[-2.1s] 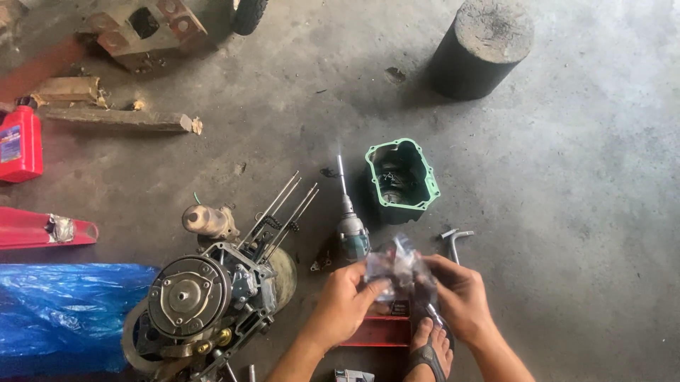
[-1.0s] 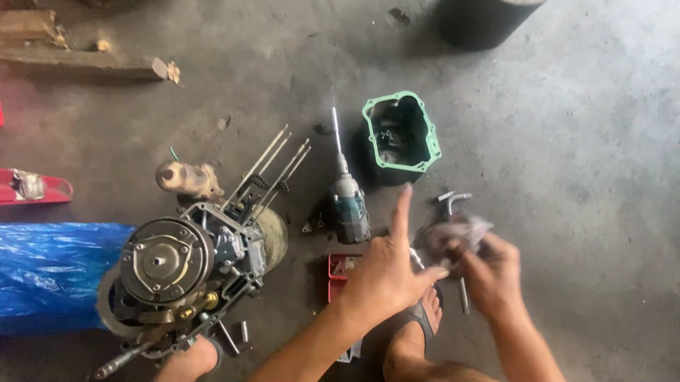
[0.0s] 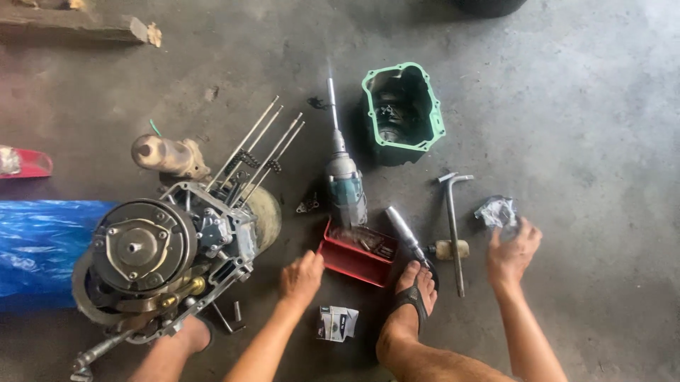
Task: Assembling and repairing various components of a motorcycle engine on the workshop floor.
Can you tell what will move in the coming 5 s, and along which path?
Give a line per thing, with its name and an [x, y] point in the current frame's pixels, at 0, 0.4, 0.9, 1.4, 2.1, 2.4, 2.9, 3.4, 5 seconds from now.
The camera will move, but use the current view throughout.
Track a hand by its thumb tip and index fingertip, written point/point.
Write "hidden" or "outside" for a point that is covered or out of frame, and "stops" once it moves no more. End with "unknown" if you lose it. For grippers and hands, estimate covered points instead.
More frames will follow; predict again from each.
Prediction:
red metal tool tray: [357, 253] [342, 247] [333, 253] [337, 251] [313, 288] stops
L-shaped steel socket wrench: [454, 230] [454, 230] [454, 230] [454, 230] [454, 230] [454, 230] [454, 230] [454, 230] [559, 241]
short steel piston pin: [447, 177] [447, 177] [447, 177] [447, 177] [447, 177] [447, 177] hidden hidden [330, 204]
left hand: [321, 262]/[317, 263] [324, 310]/[327, 292] [317, 355]/[343, 331] [318, 351]/[333, 325] [345, 337]/[349, 317] [348, 310]/[354, 298] [367, 305]/[370, 295] [403, 264]/[413, 267] [254, 259]/[259, 243]
right hand: [496, 229]/[522, 218] [396, 283]/[396, 265] [347, 285]/[352, 246] [344, 287]/[352, 240] [406, 288]/[410, 268] [478, 324]/[487, 313] [432, 210]/[423, 186] [410, 273]/[420, 260] [516, 273]/[506, 269]

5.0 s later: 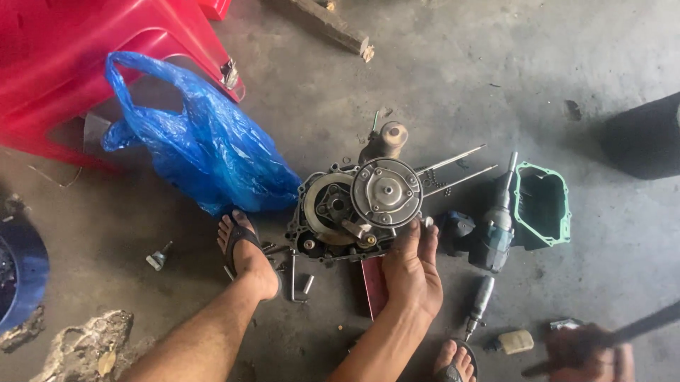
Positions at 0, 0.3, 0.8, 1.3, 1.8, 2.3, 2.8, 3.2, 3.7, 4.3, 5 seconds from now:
L-shaped steel socket wrench: [627, 334] [556, 289] [492, 266] [470, 245] [450, 242] [461, 242] [469, 243] [480, 243] [451, 254] [468, 253] [469, 256]
right hand: [591, 340]/[580, 335] [521, 307]/[519, 303] [479, 296]/[483, 290] [464, 281]/[473, 265] [462, 278]/[469, 248] [466, 278]/[474, 249] [470, 277]/[479, 251] [475, 279]/[485, 255] [463, 289]/[473, 265] [467, 290]/[479, 265] [468, 288]/[480, 265]

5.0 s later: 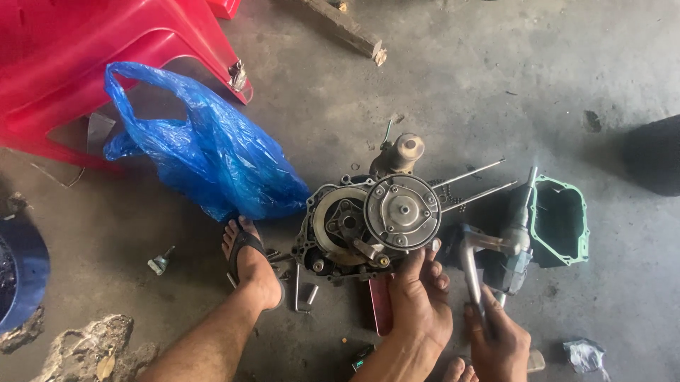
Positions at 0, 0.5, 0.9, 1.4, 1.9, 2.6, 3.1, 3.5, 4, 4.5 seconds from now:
L-shaped steel socket wrench: [472, 274] [462, 274] [451, 272] [469, 266] [469, 263] [488, 264] [463, 265] [460, 267] [449, 268] [509, 266]
right hand: [471, 308]/[483, 285] [464, 310]/[475, 286] [456, 306]/[460, 284] [470, 304]/[481, 274] [467, 302]/[477, 271] [469, 302]/[480, 274] [464, 305]/[471, 275] [460, 305]/[470, 276] [456, 305]/[466, 276] [488, 299]/[506, 275]

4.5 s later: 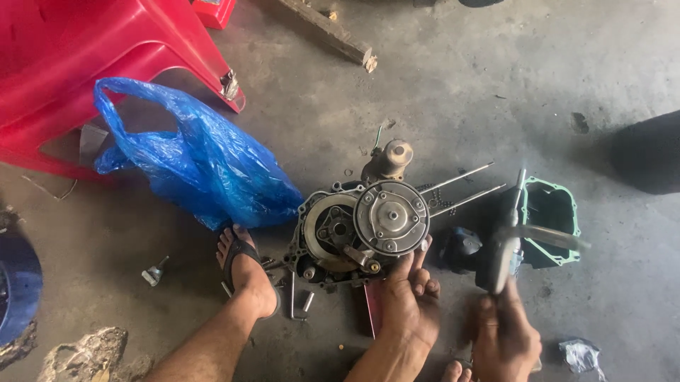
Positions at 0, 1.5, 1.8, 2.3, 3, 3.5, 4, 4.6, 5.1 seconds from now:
L-shaped steel socket wrench: [501, 267] [496, 270] [499, 267] [477, 275] [456, 280] [445, 282] [448, 281] [451, 280] [442, 275]
short steel piston pin: [424, 245] [428, 244] [425, 244] [443, 265] [421, 249] stops
left hand: [409, 248]/[414, 240] [414, 249]/[416, 242] [411, 249]/[415, 242] [428, 262]/[438, 265] [405, 248]/[413, 241] stops
right hand: [482, 301]/[499, 277] [474, 305]/[489, 278] [482, 306]/[496, 276] [472, 308]/[484, 283] [456, 311]/[469, 287] [446, 305]/[448, 302] [445, 304]/[446, 301] [450, 301]/[448, 299] [451, 304]/[450, 304]

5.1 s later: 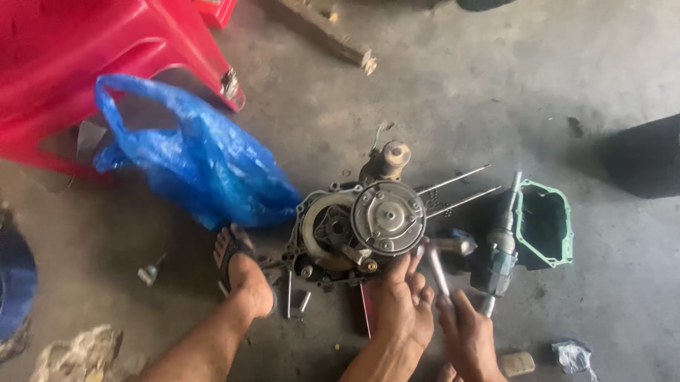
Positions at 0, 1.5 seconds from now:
L-shaped steel socket wrench: [439, 276] [484, 282]
right hand: [448, 305]/[447, 305] [478, 304]/[468, 304]

